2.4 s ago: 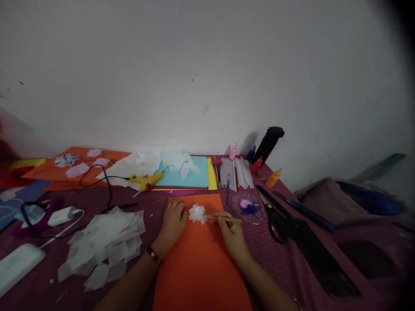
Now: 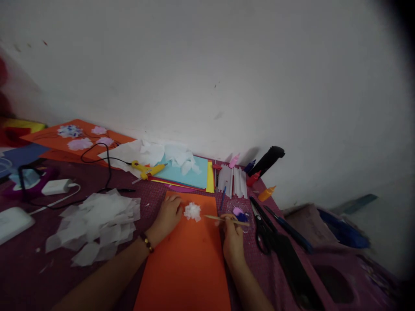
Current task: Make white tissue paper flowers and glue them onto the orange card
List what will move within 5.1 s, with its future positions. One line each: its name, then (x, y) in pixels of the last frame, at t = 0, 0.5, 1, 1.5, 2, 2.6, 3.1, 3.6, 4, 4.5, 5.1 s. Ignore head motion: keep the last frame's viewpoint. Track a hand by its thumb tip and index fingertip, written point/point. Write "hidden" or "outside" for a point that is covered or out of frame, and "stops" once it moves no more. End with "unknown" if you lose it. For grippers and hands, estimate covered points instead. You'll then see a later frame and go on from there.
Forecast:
wooden craft stick: (227, 220) (222, 221) (219, 220) (214, 222) (210, 228) (224, 221) (228, 217) (218, 210) (221, 214) (227, 219) (224, 229)
left hand: (177, 208)/(183, 207) (177, 206)/(182, 209) (178, 207)/(182, 210) (178, 207)/(183, 210) (178, 208)/(183, 210) (183, 205)/(182, 212) (189, 211)/(194, 200) (167, 186)/(173, 190) (168, 187)/(172, 192) (167, 188)/(171, 193) (211, 255)/(221, 248)
right hand: (225, 217)/(221, 219) (220, 218)/(216, 220) (216, 217)/(212, 219) (211, 220)/(205, 222) (206, 227)/(200, 225) (227, 216)/(221, 220) (231, 213)/(225, 217) (225, 207)/(220, 209) (226, 210)/(221, 209) (237, 214)/(228, 214) (220, 223)/(215, 218)

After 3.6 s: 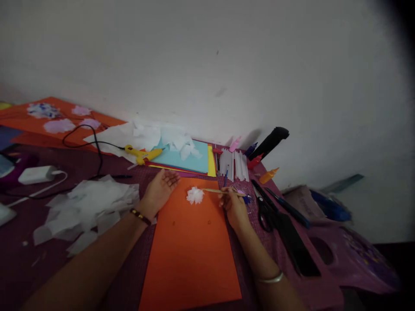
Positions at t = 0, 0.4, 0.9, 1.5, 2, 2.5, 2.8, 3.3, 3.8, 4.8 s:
wooden craft stick: (224, 193) (228, 196) (234, 201) (232, 211) (245, 239) (242, 240) (242, 240) (242, 240) (242, 240) hidden
orange card with a white tissue flower: (192, 235) (192, 235) (192, 235) (192, 235) (192, 235) (192, 235) (191, 231) (198, 230) (188, 224) (188, 233)
left hand: (167, 171)/(174, 175) (168, 172)/(172, 177) (167, 173)/(172, 177) (220, 237)/(229, 229) (240, 307)/(236, 300) outside/(234, 291) outside/(233, 292) (166, 198)/(169, 181) (175, 210)/(175, 214) (170, 215)/(177, 215)
right hand: (230, 189)/(224, 191) (232, 192)/(226, 192) (243, 196)/(233, 196) (226, 205)/(220, 201) (251, 246)/(235, 233) (239, 242)/(235, 231) (225, 224)/(221, 222) (226, 217)/(224, 207) (247, 226)/(245, 223) unknown

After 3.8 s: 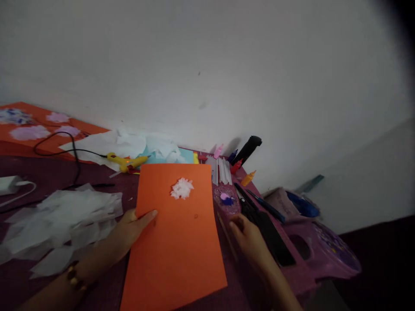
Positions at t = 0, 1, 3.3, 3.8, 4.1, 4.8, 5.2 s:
wooden craft stick: (227, 236) hidden (217, 199) (204, 209) (202, 208) (212, 194) (209, 196)
orange card with a white tissue flower: (175, 229) (174, 237) (177, 222) (176, 224) (175, 224) (175, 238) (176, 240)
left hand: (162, 213)/(162, 218) (157, 219)/(164, 219) (165, 210)/(167, 220) (160, 211)/(165, 219) (161, 212)/(166, 219) (160, 215)/(158, 204) (157, 226)/(159, 202)

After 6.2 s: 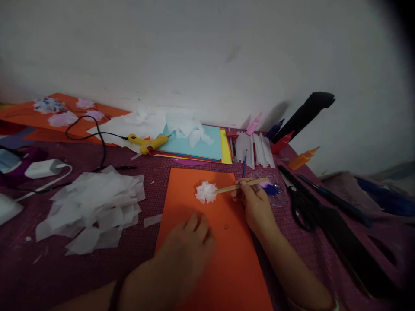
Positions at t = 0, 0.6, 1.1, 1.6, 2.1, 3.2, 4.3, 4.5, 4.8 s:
wooden craft stick: (242, 185) (242, 185) (243, 185) (246, 185) (246, 185) (248, 186) (234, 202) (243, 195) (242, 193)
white tissue paper square: hidden hidden hidden hidden hidden hidden (216, 205) (225, 200) (223, 200)
white tissue paper square: hidden hidden hidden hidden hidden (92, 191) (157, 187) (129, 185) hidden
left hand: (207, 249)/(211, 233) (211, 243)/(211, 232) (208, 258)/(211, 244) (143, 223)/(147, 227) (109, 215)/(128, 213) (105, 189)/(108, 193) (158, 181)/(157, 179) (133, 177)/(132, 178) (158, 186)/(160, 179)
right hand: (241, 181)/(238, 184) (240, 181)/(237, 184) (242, 182)/(241, 182) (247, 180)/(245, 182) (246, 182)/(246, 183) (249, 182)/(248, 183) (220, 213)/(224, 210) (229, 209)/(231, 205) (229, 210)/(231, 208)

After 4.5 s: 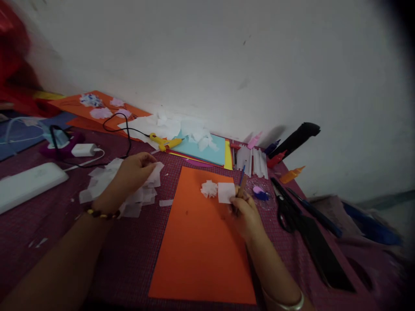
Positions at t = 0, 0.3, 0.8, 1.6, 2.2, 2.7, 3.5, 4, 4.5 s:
wooden craft stick: (241, 190) (240, 189) (238, 194) (251, 195) (242, 197) (247, 204) (297, 190) (292, 194) (282, 196)
white tissue paper square: (226, 193) (225, 193) (193, 185) (187, 199) (189, 204) (186, 204) (188, 205) stops
left hand: (158, 165)/(157, 166) (180, 173)/(180, 169) (195, 186)/(190, 186) (187, 198)/(183, 203) (192, 202)/(186, 210) (187, 203)/(185, 206) (192, 200)/(186, 207) stops
right hand: (229, 199)/(231, 197) (228, 200)/(230, 199) (225, 199)/(224, 199) (246, 187)/(244, 189) (241, 199)/(239, 196) (250, 210)/(245, 204) (301, 186)/(291, 189) (296, 189)/(287, 191) (279, 193)/(267, 201)

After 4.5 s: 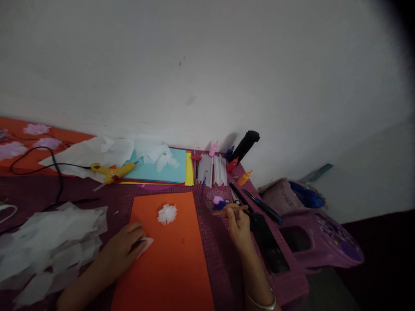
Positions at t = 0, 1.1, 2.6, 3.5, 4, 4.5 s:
wooden craft stick: (230, 210) (211, 232) (210, 232) (209, 232) (210, 235) (210, 235)
yellow hot glue gun: (113, 173) (113, 173) (113, 173) (101, 163) (118, 229) (188, 289)
white tissue paper square: (145, 245) (125, 226) hidden hidden hidden hidden
left hand: (150, 239)/(143, 248) (127, 220)/(130, 221) (72, 178)/(79, 176) (77, 163)/(79, 165) (74, 282)/(71, 270) outside
right hand: (227, 209)/(220, 216) (216, 240)/(211, 230) (214, 239)/(213, 233) (217, 241)/(216, 232) (199, 266)/(196, 256) unknown

